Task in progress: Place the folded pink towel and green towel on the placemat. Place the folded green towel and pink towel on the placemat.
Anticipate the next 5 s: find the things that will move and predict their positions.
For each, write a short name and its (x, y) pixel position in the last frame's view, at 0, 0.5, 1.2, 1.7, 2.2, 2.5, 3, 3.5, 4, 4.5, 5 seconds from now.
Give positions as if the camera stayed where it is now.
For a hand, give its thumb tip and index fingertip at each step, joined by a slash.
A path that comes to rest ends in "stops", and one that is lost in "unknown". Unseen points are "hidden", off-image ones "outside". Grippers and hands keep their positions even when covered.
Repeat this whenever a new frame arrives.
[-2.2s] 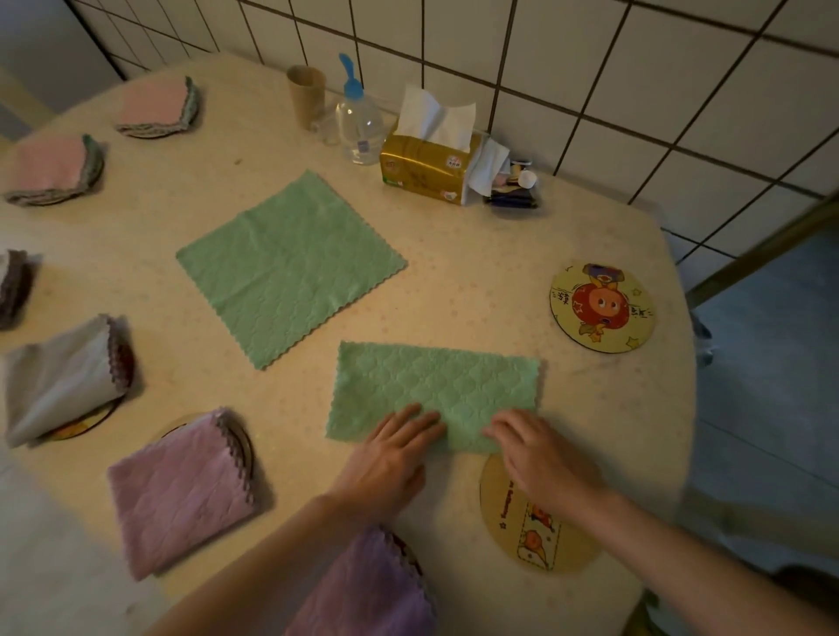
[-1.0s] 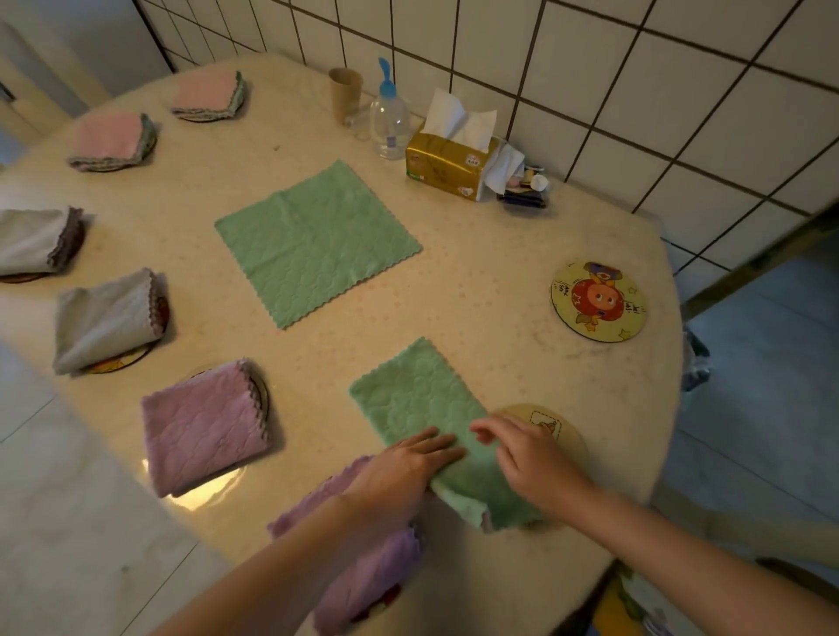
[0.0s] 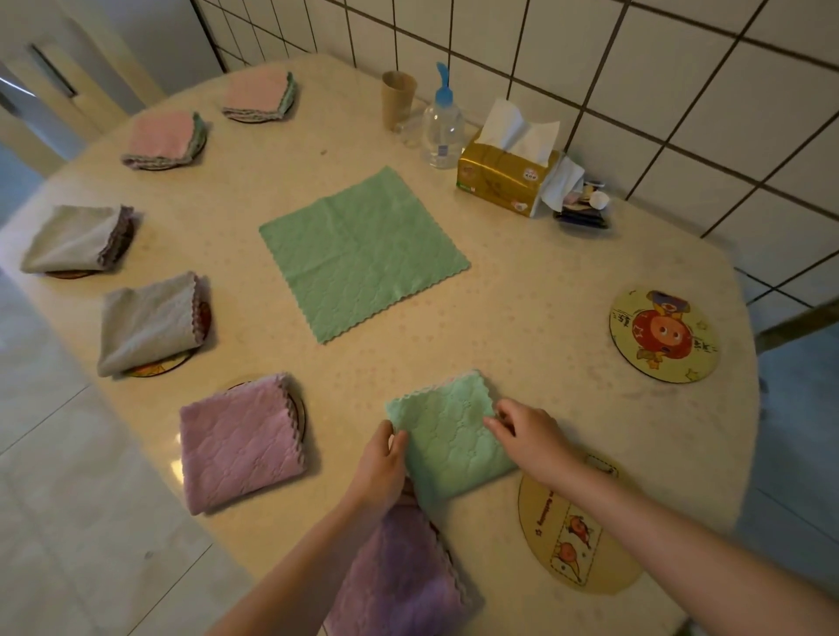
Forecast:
green towel: (452, 437) (450, 436) (449, 436) (476, 427) (586, 511) (589, 521) (598, 503) stops
two-sided pink and green towel: (363, 252) (363, 252) (363, 252) (363, 252) (363, 252) (363, 252) (363, 252) (363, 252) (359, 249) (365, 232) (358, 267)
left hand: (403, 433)/(415, 444) (404, 403)/(390, 406) (411, 413)/(402, 392) (430, 431)/(419, 413) (540, 522)/(536, 536) (539, 533)/(532, 533) (453, 449)/(453, 423) (276, 312)/(301, 288) (273, 279)/(299, 263) (276, 269)/(293, 253) (258, 278)/(272, 281)
right hand: (485, 418)/(497, 434) (480, 412)/(492, 422) (475, 438)/(523, 425) (523, 425)/(540, 416) (624, 464)/(638, 452) (625, 477)/(640, 467) (588, 411)/(581, 392) (379, 327)/(378, 325) (319, 336)/(322, 330) (351, 267)/(351, 264) (368, 333)/(369, 334)

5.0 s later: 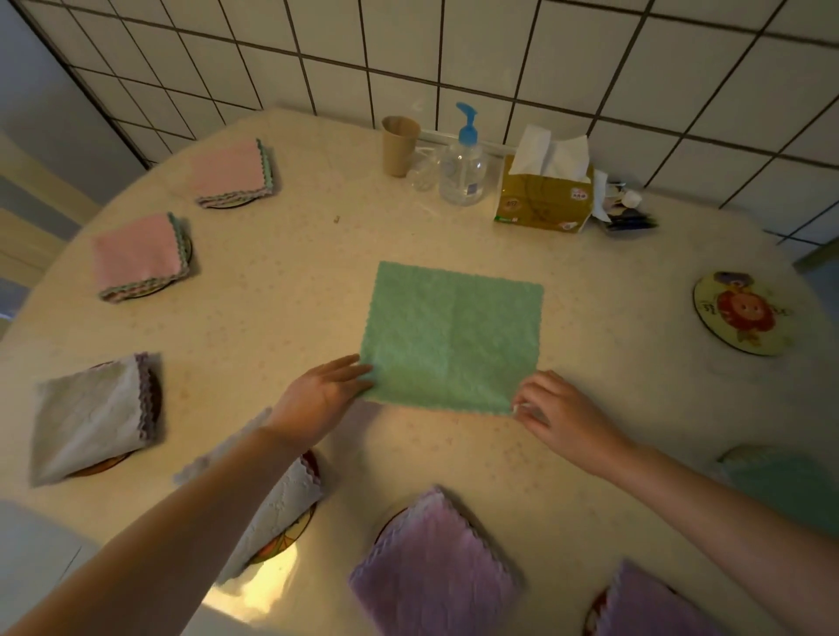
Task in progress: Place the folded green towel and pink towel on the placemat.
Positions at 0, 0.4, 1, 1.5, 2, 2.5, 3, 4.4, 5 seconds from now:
two-sided pink and green towel: (452, 338) (465, 408) (465, 383) (466, 378) (469, 371) (464, 373) (471, 375) (450, 407) (446, 407)
left hand: (363, 391)/(366, 386) (364, 474)/(377, 467) (381, 342)/(377, 356) (390, 339)/(381, 338) (405, 398)/(401, 357) (429, 441)/(439, 412) (419, 439)/(424, 416) (414, 422)/(427, 432) (399, 391)/(391, 402)
right hand: (516, 412)/(519, 413) (556, 488)/(570, 489) (554, 347)/(550, 357) (546, 338)/(551, 344) (551, 443)/(520, 403) (566, 458)/(524, 420) (586, 461)/(534, 425) (483, 389)/(510, 399) (481, 387)/(504, 398)

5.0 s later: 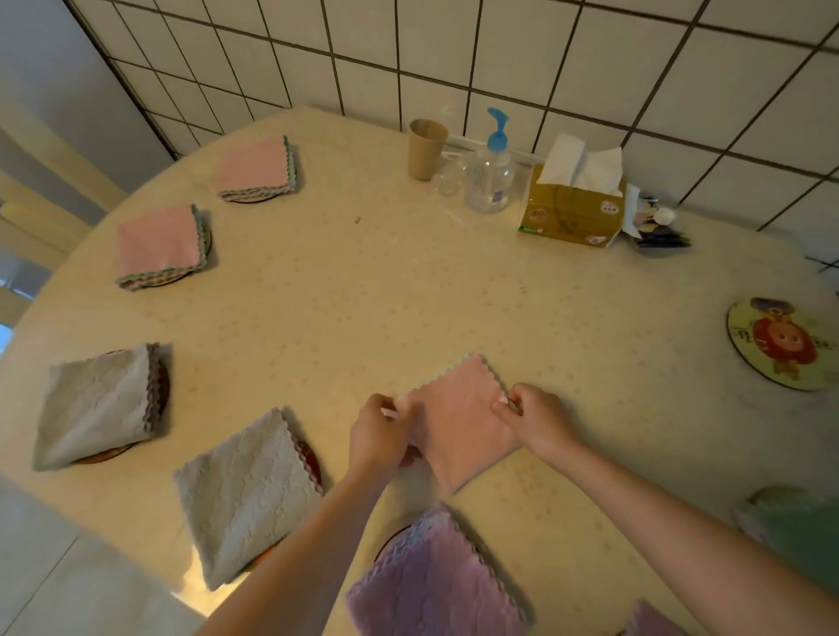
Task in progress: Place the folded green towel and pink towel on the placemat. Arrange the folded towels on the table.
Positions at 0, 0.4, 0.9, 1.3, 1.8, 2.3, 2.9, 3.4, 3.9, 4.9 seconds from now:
green towel: (794, 538) (794, 538) (794, 538) (794, 538) (794, 538) (794, 538) (794, 538) (830, 575) (828, 576) outside
two-sided pink and green towel: (458, 421) (468, 421) (469, 418) (562, 425) outside outside (802, 340) (807, 340) (800, 339) (808, 344)
left hand: (410, 401)/(401, 411) (414, 397)/(404, 378) (421, 405)/(417, 407) (526, 424)/(496, 398) (808, 432)/(795, 430) (798, 349)/(767, 324) (768, 360)/(737, 332) (762, 491)/(736, 479) (797, 559)/(769, 553) (813, 551)/(801, 532)
right hand: (496, 402)/(520, 416) (526, 446)/(535, 448) (494, 422)/(501, 428) (600, 422)/(597, 410) outside outside (819, 306)/(825, 304) (836, 320)/outside (818, 323)/(823, 327) (837, 340)/(816, 326)

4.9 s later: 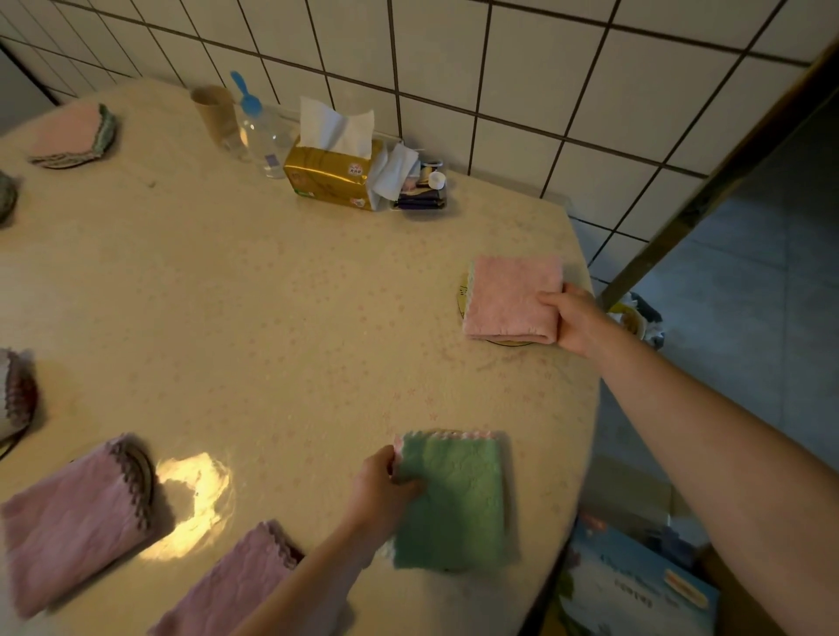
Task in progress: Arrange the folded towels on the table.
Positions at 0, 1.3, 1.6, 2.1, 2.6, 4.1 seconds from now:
purple folded towel: (76, 522) (76, 522) (76, 522) (76, 522) (101, 511) (115, 488)
purple folded towel: (229, 584) (229, 584) (229, 584) (229, 584) (236, 633) (260, 624)
left hand: (421, 482)/(420, 466) (421, 472)/(407, 429) (376, 474)/(368, 440) (144, 495)/(145, 477) (48, 536)/(29, 538) (46, 494)/(59, 466)
right hand: (533, 296)/(534, 285) (544, 300)/(578, 279) (541, 337)/(567, 314) (284, 552)/(299, 525) (243, 577)/(300, 555) outside/(280, 618)

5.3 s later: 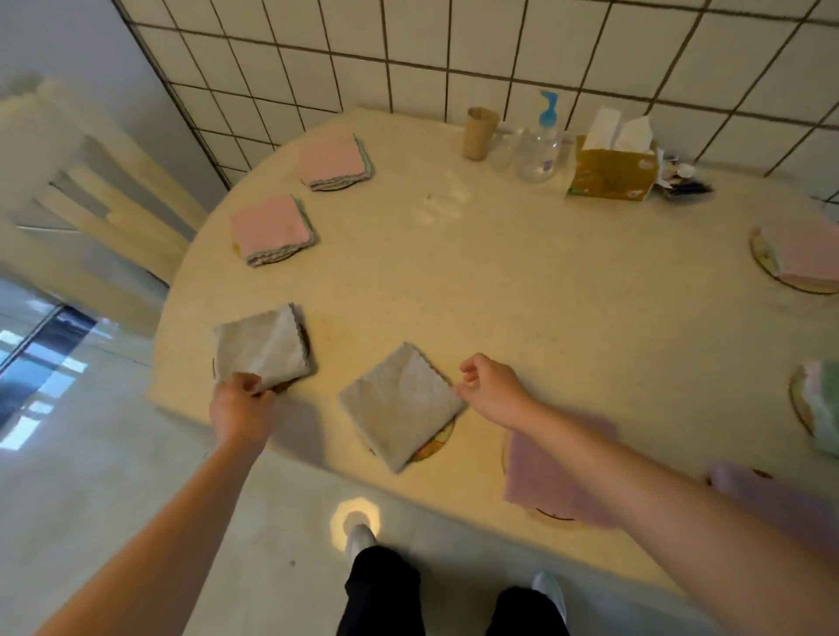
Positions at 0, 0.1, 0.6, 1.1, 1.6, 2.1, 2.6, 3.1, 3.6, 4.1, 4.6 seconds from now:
gray folded towel: (400, 404) (403, 406) (407, 414) (411, 416) (409, 415) (422, 408) (422, 408) (422, 408) hidden hidden hidden
pink folded towel: (273, 229) (273, 229) (273, 229) (273, 229) (273, 229) (273, 229) (277, 233) (281, 237) (281, 239) (282, 241) (279, 247)
left hand: (267, 391)/(255, 383) (240, 385)/(217, 378) (246, 354)/(232, 374) (236, 353)/(233, 349) (229, 345)/(222, 338) (213, 323)/(206, 311) (241, 238)/(232, 243) (257, 234)/(249, 232) (256, 228)/(255, 224) (249, 224)/(264, 211) (252, 215)/(256, 216)
right hand: (456, 383)/(462, 368) (432, 377)/(445, 363) (385, 379)/(416, 379) (421, 414)/(428, 405) (424, 408)/(432, 404) (450, 358)/(457, 348) (360, 221)/(364, 219) (344, 145)/(372, 147) (339, 148)/(355, 155) (336, 170)/(342, 170) (339, 172)/(347, 173)

